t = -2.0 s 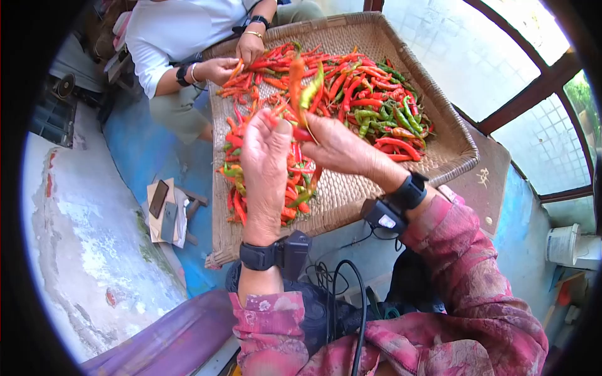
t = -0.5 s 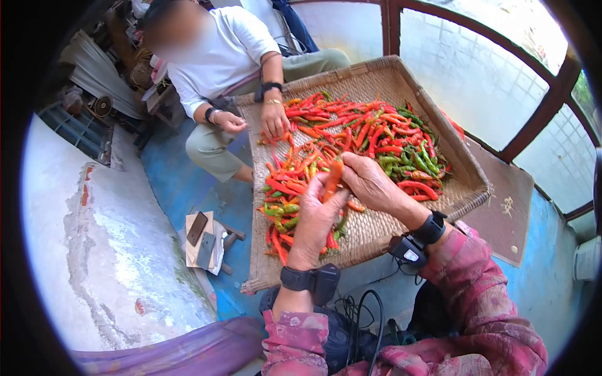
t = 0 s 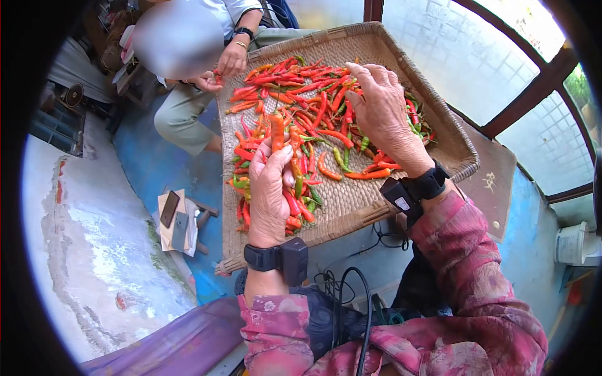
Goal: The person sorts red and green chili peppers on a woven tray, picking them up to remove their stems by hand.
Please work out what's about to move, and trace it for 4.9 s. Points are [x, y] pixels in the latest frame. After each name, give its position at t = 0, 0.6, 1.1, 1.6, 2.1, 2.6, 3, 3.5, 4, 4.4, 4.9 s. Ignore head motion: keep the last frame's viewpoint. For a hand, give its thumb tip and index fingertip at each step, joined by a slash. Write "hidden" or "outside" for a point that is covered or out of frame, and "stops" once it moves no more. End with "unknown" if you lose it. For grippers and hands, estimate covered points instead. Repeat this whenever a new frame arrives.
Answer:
orange chili pepper: [277, 132] [283, 128] [307, 137] [354, 55] stops
long red chili pepper: [291, 201] [300, 204] [312, 205] [295, 176] [290, 139] [286, 132] [286, 125] hidden hidden hidden hidden
left hand: [288, 146]/[286, 136] [286, 138]/[303, 144] [309, 145]/[324, 151] [272, 141]/[279, 133] outside [156, 315]/[171, 328] [156, 339]/[172, 351] [158, 365]/outside outside outside outside
right hand: [346, 95]/[348, 76] [345, 90]/[338, 97] [314, 124]/[320, 130] [295, 188]/[306, 199] [303, 151]/[320, 155] [300, 146]/[315, 151] [303, 139]/[315, 141] [341, 90]/[347, 69] [320, 153]/[315, 142] [306, 160]/[307, 155] [292, 156]/[301, 163]

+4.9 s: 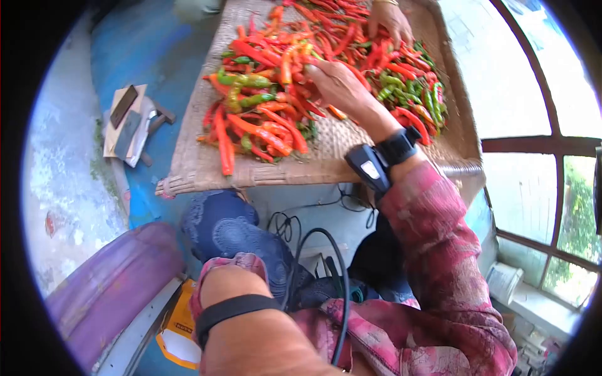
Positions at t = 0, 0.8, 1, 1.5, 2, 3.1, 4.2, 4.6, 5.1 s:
yellow-orange chili pepper: [286, 64] [297, 63] [300, 63] [318, 79] [321, 62] [311, 45] [299, 73] stops
light green chili pepper: hidden hidden hidden hidden hidden hidden [324, 53] [316, 56] [344, 109]
right hand: [308, 71]/[311, 84] [313, 80]/[315, 72] [327, 83]/[319, 71] [342, 92]/[340, 95] [360, 79]/[357, 86] [356, 76]/[348, 87] [327, 69]/[330, 71] [339, 86]/[331, 72] [377, 49]/[360, 56]

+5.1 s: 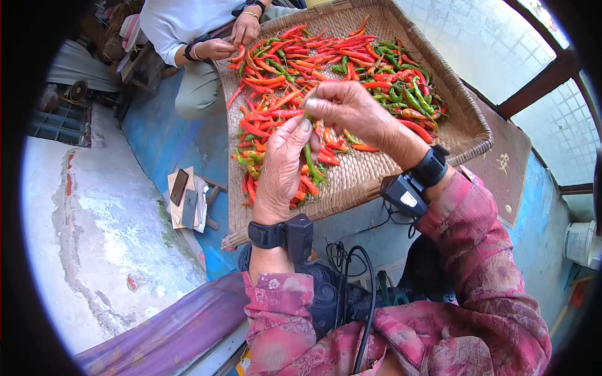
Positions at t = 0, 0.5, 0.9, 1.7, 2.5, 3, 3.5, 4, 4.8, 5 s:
yellow-orange chili pepper: [290, 133] [290, 133] [279, 125] [349, 50] [342, 63] stops
small orange chili pepper: hidden hidden hidden hidden hidden hidden [273, 140] [274, 122] [359, 51] [363, 64]
left hand: [305, 120]/[319, 118] [253, 118]/[257, 111] [239, 121]/[244, 115] [261, 115]/[266, 117] [258, 116]/[266, 119] [265, 116]/[271, 119] [273, 117]/[278, 122] [282, 121]/[295, 116] [250, 120]/[256, 118] [248, 120]/[255, 118]
right hand: [307, 103]/[306, 111] [306, 122]/[310, 125] [299, 137]/[304, 133] [359, 58]/[357, 57] [327, 118]/[319, 84] [323, 153]/[318, 148] [299, 129]/[286, 122] [293, 100]/[286, 91] [359, 51]/[368, 38] [348, 153]/[344, 137]

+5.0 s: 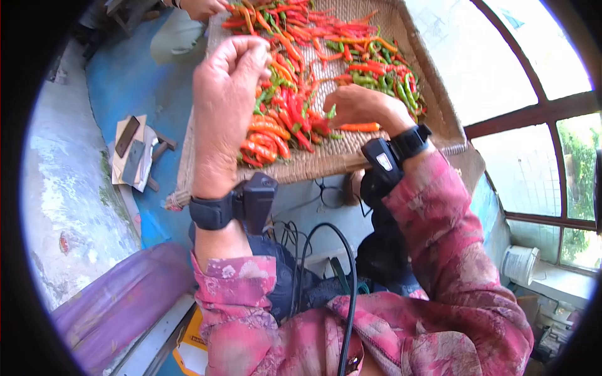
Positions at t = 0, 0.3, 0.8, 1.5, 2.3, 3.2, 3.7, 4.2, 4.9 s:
small red chili pepper: hidden hidden [310, 95] [366, 44] hidden hidden hidden hidden hidden
left hand: [262, 45]/[266, 49] [282, 43]/[287, 46] [313, 69]/[313, 70] [269, 53]/[274, 52] [286, 65]/[287, 65] [284, 66]/[284, 63] [280, 64]/[278, 59] [279, 63]/[278, 63] [287, 63]/[276, 65]
right hand: [330, 123]/[327, 108] [320, 116]/[319, 111] [312, 73]/[318, 83] [379, 35]/[390, 29] [341, 66]/[348, 63] [338, 75]/[335, 68] [306, 87]/[317, 68] [303, 82]/[299, 82] [274, 108]/[281, 101]

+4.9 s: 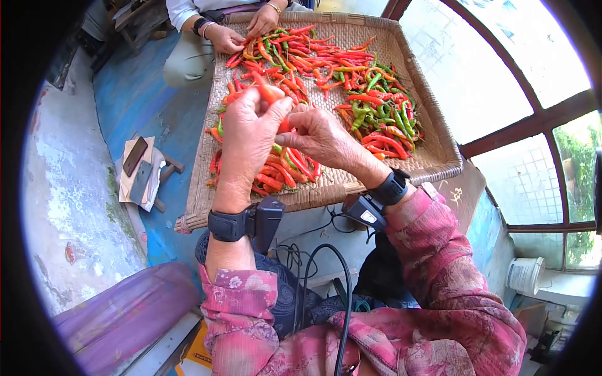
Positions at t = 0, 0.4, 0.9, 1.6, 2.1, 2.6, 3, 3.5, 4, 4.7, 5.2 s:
orange-red chili pepper: [270, 94] [335, 60] hidden hidden hidden hidden hidden hidden hidden hidden hidden
large red chili pepper: hidden [316, 158] [316, 158] [327, 143] [328, 147] [329, 139] [307, 91] [276, 70] [277, 67] [289, 71] [257, 66]
short red chili pepper: hidden hidden hidden [309, 111] [297, 108] [309, 116] [296, 117] [274, 101] [278, 101] [290, 103] [260, 95]
slim green chili pepper: hidden hidden hidden hidden hidden hidden [320, 131] [320, 131] [316, 135] [311, 140] [326, 113]
dark green chili pepper: hidden hidden hidden hidden hidden hidden [329, 144] [329, 144] hidden hidden [357, 150]
left hand: [290, 100]/[280, 100] [246, 80]/[251, 77] [265, 80]/[271, 81] [276, 90]/[276, 90] [311, 105]/[307, 105] [340, 118]/[332, 113] [324, 110]/[322, 112] [296, 92]/[296, 97] [298, 91]/[297, 99] [305, 99]/[301, 103] [281, 83]/[284, 89]
right hand: [279, 141]/[285, 134] [325, 87]/[323, 93] [300, 148]/[308, 116] [316, 125]/[307, 84] [301, 120]/[296, 81] [326, 74]/[325, 50] [311, 89]/[303, 97] [323, 122]/[322, 99] [322, 145]/[321, 131] [318, 164]/[320, 145] [327, 146]/[336, 142]

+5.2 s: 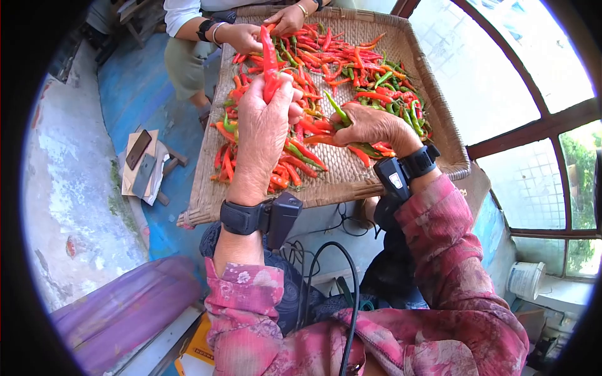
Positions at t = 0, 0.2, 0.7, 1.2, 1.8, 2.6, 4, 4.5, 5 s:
large red chili pepper: [269, 58] [272, 60] [296, 73] [280, 64] [274, 65] [272, 71] [304, 65] [354, 62] [346, 88]
short red chili pepper: [271, 89] [272, 91] hidden hidden hidden hidden [284, 95] [260, 92] [288, 101]
slim green chili pepper: [338, 109] [344, 91] [345, 81] [359, 67] [396, 78] [396, 78] hidden hidden hidden
dark green chili pepper: [367, 149] [352, 138] [311, 135] [309, 109] [304, 111] [293, 83] hidden hidden hidden
long orange-red chili pepper: [323, 140] [318, 106] [308, 75] [297, 67] [309, 76] hidden hidden hidden hidden
left hand: [293, 77]/[295, 84] [293, 83]/[290, 81] [321, 104]/[304, 94] [310, 90]/[303, 75] [301, 94]/[296, 82] [306, 88]/[300, 90] [307, 84]/[317, 86] [283, 78]/[290, 77] [279, 82]/[285, 71]
right hand: [337, 143]/[345, 139] [329, 128]/[334, 129] [315, 88]/[298, 96] [324, 74]/[302, 84] [360, 59]/[345, 74] [309, 107]/[313, 106] [328, 74]/[317, 82] [367, 52]/[360, 61] [288, 119]/[298, 127]

